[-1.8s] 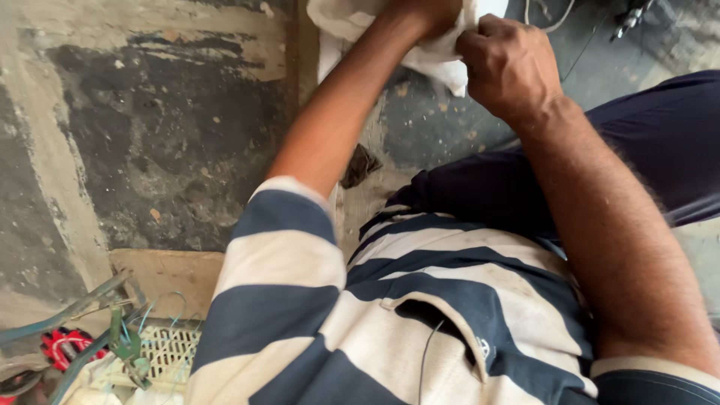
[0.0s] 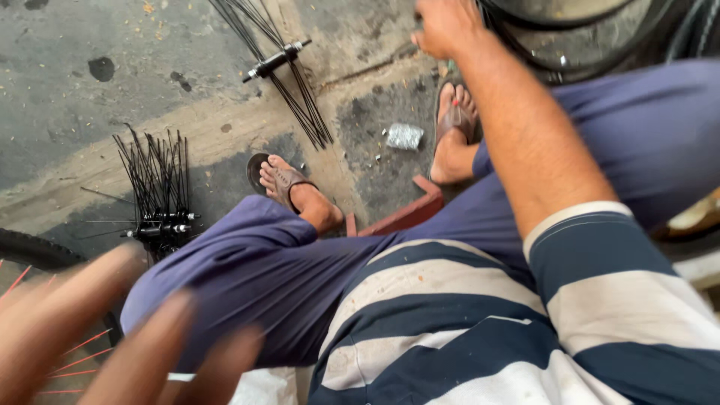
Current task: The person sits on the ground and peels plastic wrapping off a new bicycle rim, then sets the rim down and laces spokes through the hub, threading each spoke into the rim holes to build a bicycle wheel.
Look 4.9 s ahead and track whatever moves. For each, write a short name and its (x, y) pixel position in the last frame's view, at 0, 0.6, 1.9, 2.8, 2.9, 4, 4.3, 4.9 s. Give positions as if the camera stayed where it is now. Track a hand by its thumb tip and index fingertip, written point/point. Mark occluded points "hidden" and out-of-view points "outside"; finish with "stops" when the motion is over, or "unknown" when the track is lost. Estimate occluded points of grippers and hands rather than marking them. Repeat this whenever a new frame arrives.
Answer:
black bicycle rim: (557, 11) outside (245, 70) (283, 53) (276, 63) (253, 61) (251, 52) (252, 35)
black hub with spokes: (277, 61) (277, 61) (277, 61) (277, 61) (277, 61) (282, 69) (273, 41) (243, 65)
left hand: (242, 252)/(204, 188) (311, 123)/(294, 49) (332, 7)/outside (354, 39)/outside (326, 44)/outside (241, 142)/(219, 126) (221, 122)/(197, 108) (284, 103)/(270, 89)
right hand: (411, 40)/(422, 21) outside (341, 136)/(341, 121) (356, 153)/(349, 129) (344, 165)/(338, 146) (321, 102)/(330, 91) (307, 84)/(318, 77) (273, 118)/(261, 109)

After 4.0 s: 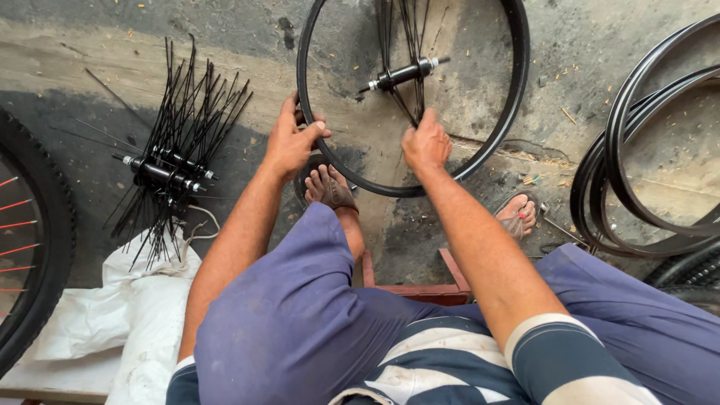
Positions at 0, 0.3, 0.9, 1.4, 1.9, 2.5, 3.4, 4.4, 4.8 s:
black bicycle rim: (412, 77) (408, 58) (417, 34) stops
black hub with spokes: (404, 74) (422, 49) (390, 66) (396, 78) (394, 67) (394, 57) stops
left hand: (320, 123)/(303, 88) (311, 89)/(293, 56) (394, 118)/(382, 89) (389, 128)/(380, 118) (381, 124)/(373, 115) (381, 114)/(375, 105) (381, 98)/(381, 103) (388, 104)/(381, 106) (389, 105)/(381, 107)
right hand: (411, 123)/(426, 118) (417, 104)/(429, 103) (375, 128)/(365, 108) (387, 102)/(387, 105) (398, 94)/(406, 92) (414, 76)/(415, 71) (416, 70)/(419, 58) (394, 82)/(406, 76) (411, 64)/(415, 61)

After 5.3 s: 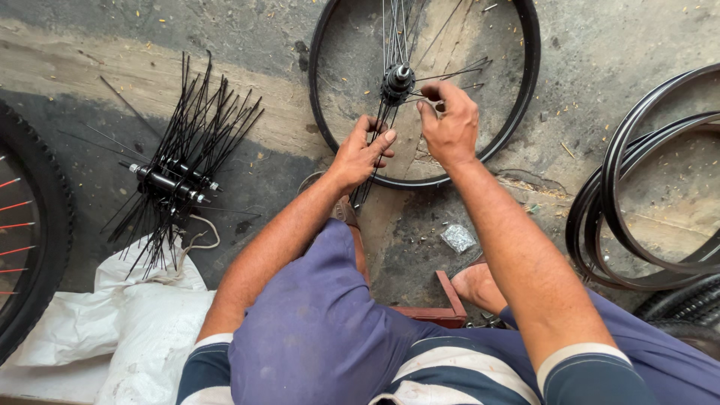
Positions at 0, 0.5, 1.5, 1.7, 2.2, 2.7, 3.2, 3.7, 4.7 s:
left hand: (392, 133)/(384, 132) (393, 132)/(384, 132) (392, 132)/(383, 131) (390, 132)/(376, 121) (381, 138)/(371, 110) (379, 145)/(376, 111) (375, 132)/(367, 121) (383, 137)/(369, 127) (403, 153)/(408, 161)
right hand: (422, 100)/(425, 90) (435, 71)/(431, 63) (414, 99)/(421, 81) (416, 97)/(425, 88) (396, 115)/(413, 105) (385, 110)/(405, 108) (385, 111)/(405, 107) (386, 112)/(406, 104) (397, 121)/(394, 119)

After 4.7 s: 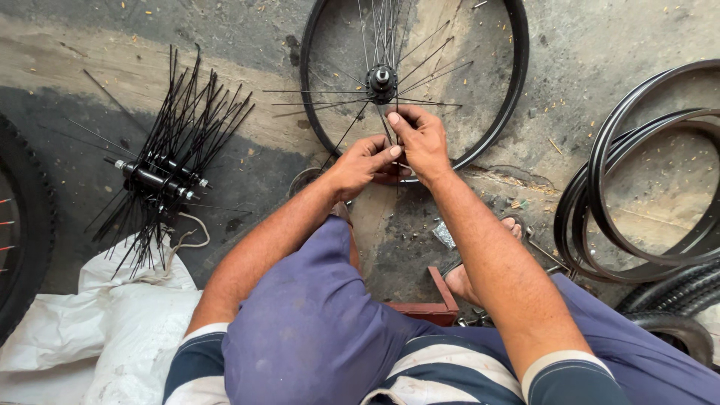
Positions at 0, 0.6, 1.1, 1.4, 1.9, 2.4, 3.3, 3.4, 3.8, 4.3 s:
black hub with spokes: (381, 83) (384, 83) (384, 84) (385, 84) (384, 83) (385, 83) (385, 85) (385, 85) (387, 85) (409, 87)
left hand: (398, 149)/(402, 157) (405, 157)/(399, 166) (405, 157)/(399, 167) (406, 158)/(399, 167) (397, 154)/(394, 164) (397, 155)/(394, 161) (383, 131)/(373, 130) (384, 131)/(373, 131) (377, 119)/(373, 108) (392, 118)/(391, 116)
right hand: (392, 116)/(389, 115) (390, 118)/(388, 115) (391, 118)/(388, 117) (392, 119)/(390, 116) (408, 106)/(408, 100) (384, 127)/(389, 118) (392, 116)/(391, 115) (387, 114)/(386, 113) (392, 112)/(394, 115) (422, 109)/(424, 111)

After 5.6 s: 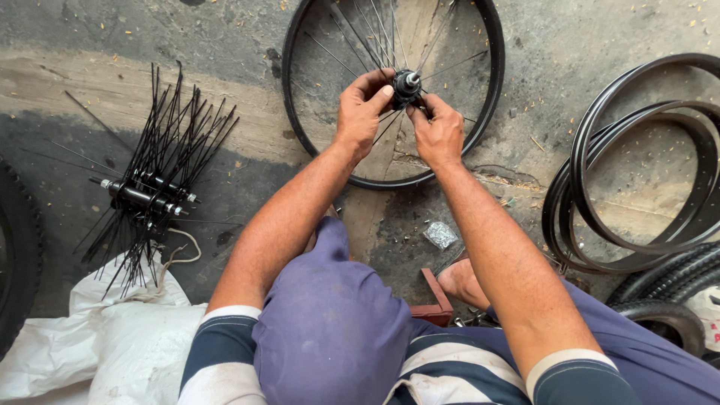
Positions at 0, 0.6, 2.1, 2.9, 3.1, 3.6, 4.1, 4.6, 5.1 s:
black bicycle rim: (393, 74) (393, 74) (393, 74) (393, 74) (393, 74) (393, 74) (393, 74) (393, 74) (394, 50)
black hub with spokes: (405, 88) (398, 111) (388, 87) (391, 77) (393, 72) (402, 70) (402, 65) (401, 59) (393, 62)
left hand: (388, 88)/(389, 74) (380, 131)/(376, 118) (397, 135)/(401, 131) (405, 125)/(403, 134) (405, 123)/(402, 133) (407, 122)/(403, 131) (397, 139)/(396, 128) (401, 139)/(401, 123) (407, 125)/(402, 121)
right hand: (411, 107)/(417, 101) (408, 130)/(419, 124) (415, 134)/(415, 136) (394, 106)/(392, 97) (399, 99)/(396, 99) (429, 88)/(429, 82) (373, 90)/(373, 82) (370, 99)/(362, 84) (466, 116)/(487, 114)

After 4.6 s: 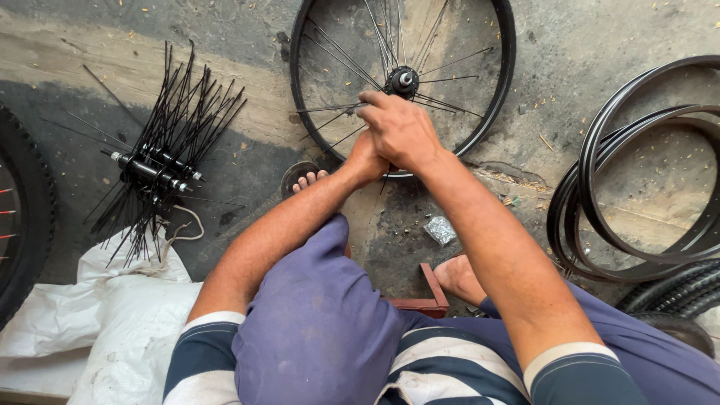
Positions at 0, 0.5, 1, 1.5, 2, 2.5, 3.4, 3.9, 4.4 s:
black bicycle rim: (403, 63) (399, 70) (419, 51) (397, 93) (405, 132) (401, 117) (403, 119) (423, 127) (419, 125)
black hub with spokes: (402, 82) (395, 84) (392, 62) (386, 79) (383, 96) (384, 103) (385, 109) stops
left hand: (400, 154)/(401, 139) (405, 142)/(401, 138) (402, 122)/(391, 115) (395, 125)/(381, 129) (397, 134)/(382, 138) (399, 139)/(381, 140) (402, 157)/(384, 147) stops
right hand: (369, 120)/(362, 106) (464, 135)/(485, 134) (504, 97)/(503, 108) (534, 128)/(523, 142) (543, 149)/(529, 159) (541, 120)/(536, 132) (532, 94)/(537, 109) (555, 144)/(541, 157) (555, 137)/(544, 149)

